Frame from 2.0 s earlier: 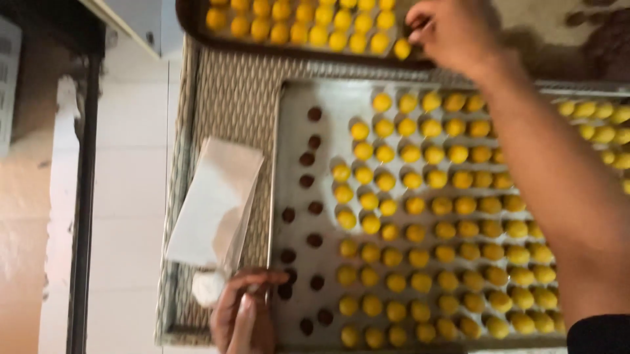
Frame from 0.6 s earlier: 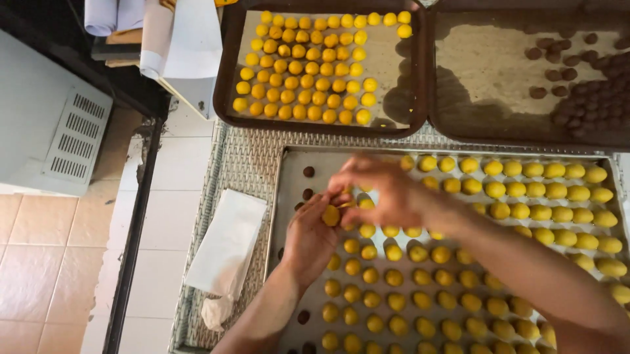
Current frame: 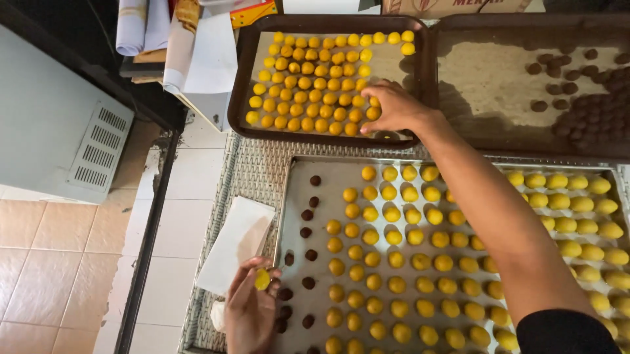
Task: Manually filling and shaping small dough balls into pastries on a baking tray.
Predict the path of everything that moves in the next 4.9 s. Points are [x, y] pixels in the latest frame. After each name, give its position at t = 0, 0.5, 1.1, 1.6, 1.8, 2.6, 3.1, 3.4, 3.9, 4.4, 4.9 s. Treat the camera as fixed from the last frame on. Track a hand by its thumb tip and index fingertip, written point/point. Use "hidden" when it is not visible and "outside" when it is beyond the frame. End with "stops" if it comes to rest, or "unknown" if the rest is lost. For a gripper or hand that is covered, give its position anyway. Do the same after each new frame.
flattened yellow dough piece: [262, 279] [252, 288] [245, 303] [293, 294] [295, 315] [301, 327] [294, 331] stops
flattened yellow dough piece: [366, 128] [366, 128] [366, 129] [297, 272] [293, 282] [275, 325] [264, 352] [272, 344] [318, 210] [324, 209] [324, 209]
left hand: [258, 272]/[263, 261] [240, 281]/[247, 274] [226, 303]/[233, 297] [292, 302]/[293, 279] [294, 317]/[293, 324] outside/[277, 338] [281, 343]/[265, 320] [285, 340]/[257, 315] [257, 335]/[256, 317] [256, 333]/[265, 321] [256, 325]/[266, 318]
right hand: [363, 133]/[363, 96] [377, 134]/[369, 122] [374, 129]/[364, 117] [319, 255]/[296, 258] [312, 317]/[285, 319] [292, 241]/[277, 241] [295, 343]/[283, 331] [287, 351]/[285, 334] [322, 216]/[316, 206] [362, 123]/[377, 123] [333, 128]/[337, 108]

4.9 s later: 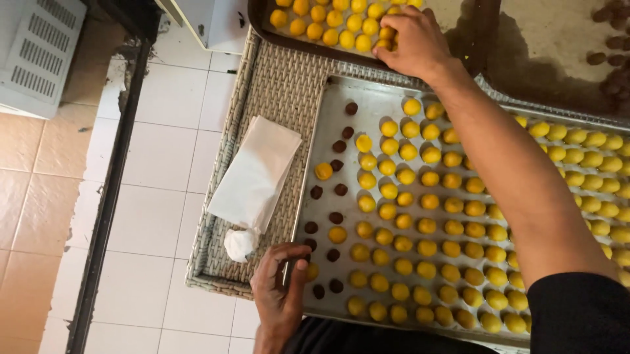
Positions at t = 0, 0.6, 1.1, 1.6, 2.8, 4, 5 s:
flattened yellow dough piece: hidden [402, 54] [419, 61] [422, 60] [434, 33] [367, 126] [324, 133]
flattened yellow dough piece: hidden hidden hidden hidden hidden [389, 163] [337, 121]
flattened yellow dough piece: hidden hidden hidden hidden [386, 18] [327, 228] [292, 252]
flattened yellow dough piece: hidden hidden hidden hidden hidden [306, 222] [271, 251]
flattened yellow dough piece: hidden hidden hidden hidden hidden [295, 231] [258, 261]
left hand: [300, 259]/[306, 252] [352, 126]/[354, 107] [370, 44]/[377, 34] [376, 37]/[377, 36] [381, 33]/[386, 4] [319, 233]/[313, 210] [289, 257]/[281, 239]
right hand: [373, 52]/[382, 28] [401, 62]/[390, 40] [416, 68]/[409, 48] [420, 65]/[415, 52] [434, 49]/[429, 18] [373, 140]/[367, 119] [335, 110]/[323, 104]

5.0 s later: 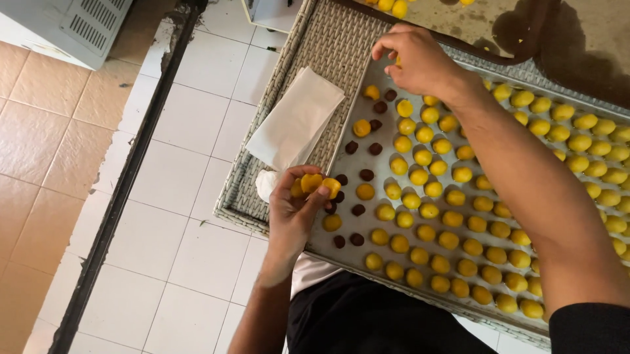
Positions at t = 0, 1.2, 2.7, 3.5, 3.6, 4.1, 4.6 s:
flattened yellow dough piece: [331, 187] [334, 202] [345, 202] [346, 187] [349, 179] [369, 98] [367, 95]
flattened yellow dough piece: [311, 182] [316, 196] [327, 197] [327, 182] [331, 177] [334, 192] [347, 190]
flattened yellow dough piece: [297, 189] [301, 201] [312, 199] [311, 187] [315, 184] [314, 200] [323, 197]
left hand: [328, 189]/[321, 174] [331, 203]/[327, 189] [342, 204]/[337, 188] [343, 190]/[338, 170] [346, 181]/[340, 163] [338, 192]/[331, 183] [346, 189]/[337, 180]
right hand: [386, 70]/[376, 62] [371, 75]/[371, 78] [403, 86]/[396, 64] [367, 129]/[362, 120] [359, 178]/[354, 162] [371, 113]/[372, 98] [342, 206]/[334, 181]

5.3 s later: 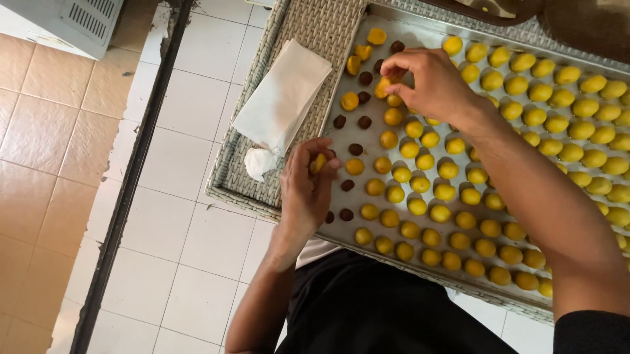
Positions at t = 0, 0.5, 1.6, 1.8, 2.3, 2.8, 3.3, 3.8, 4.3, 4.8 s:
crumpled white tissue: [260, 162] [260, 162] [260, 162] [260, 162] [260, 162] [260, 162] [355, 193] [408, 206] [376, 210] [391, 205]
flattened yellow dough piece: [318, 163] [311, 194] [310, 220] [311, 221] [310, 217] stops
left hand: [333, 159]/[330, 146] [325, 193]/[317, 188] [309, 224]/[302, 219] [311, 226]/[306, 219] [310, 211]/[304, 201] [270, 176]/[257, 159] [333, 199]/[335, 190] [388, 209]/[390, 205] [346, 180]/[393, 145] [346, 184]/[383, 143]
right hand: [384, 91]/[381, 76] [363, 136]/[354, 118] [360, 174]/[349, 163] [364, 179]/[352, 167] [377, 180]/[369, 176] [459, 225]/[459, 209] [413, 242]/[424, 218] [407, 220]/[426, 198] [390, 219]/[377, 208] [404, 221]/[391, 214]

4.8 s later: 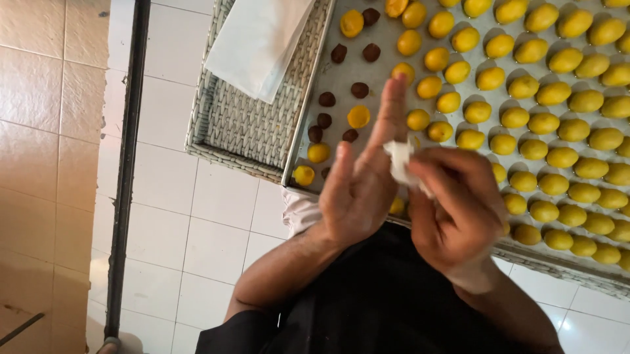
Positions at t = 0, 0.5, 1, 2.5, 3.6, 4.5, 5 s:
crumpled white tissue: [402, 162] [398, 156] [406, 160] [416, 182] [384, 179] [389, 180] [393, 187]
left hand: [342, 138]/[393, 78] [314, 145]/[380, 74] [394, 171]/[432, 138] [404, 176]/[448, 156] [364, 176]/[352, 168] [318, 145]/[327, 153] [378, 177]/[371, 161]
right hand: [417, 182]/[401, 173] [416, 177]/[398, 166] [416, 178]/[446, 153] [415, 194]/[567, 115] [423, 174]/[417, 162] [469, 202]/[461, 198] [433, 195]/[475, 178]

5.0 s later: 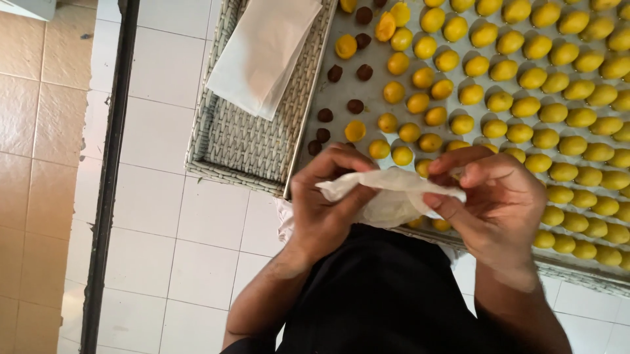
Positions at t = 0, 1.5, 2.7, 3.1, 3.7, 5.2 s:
crumpled white tissue: [392, 194] [424, 199] [385, 168] [423, 168] [438, 219] [513, 249]
left hand: [379, 184]/[371, 170] [416, 210]/[404, 177] [337, 164]/[366, 140] [431, 242]/[426, 219] [436, 240]/[421, 260] [487, 257]/[466, 265]
right hand: [427, 200]/[464, 182] [476, 184]/[466, 175] [477, 169]/[475, 137] [466, 242]/[446, 163] [456, 233]/[436, 212] [605, 223]/[517, 233]

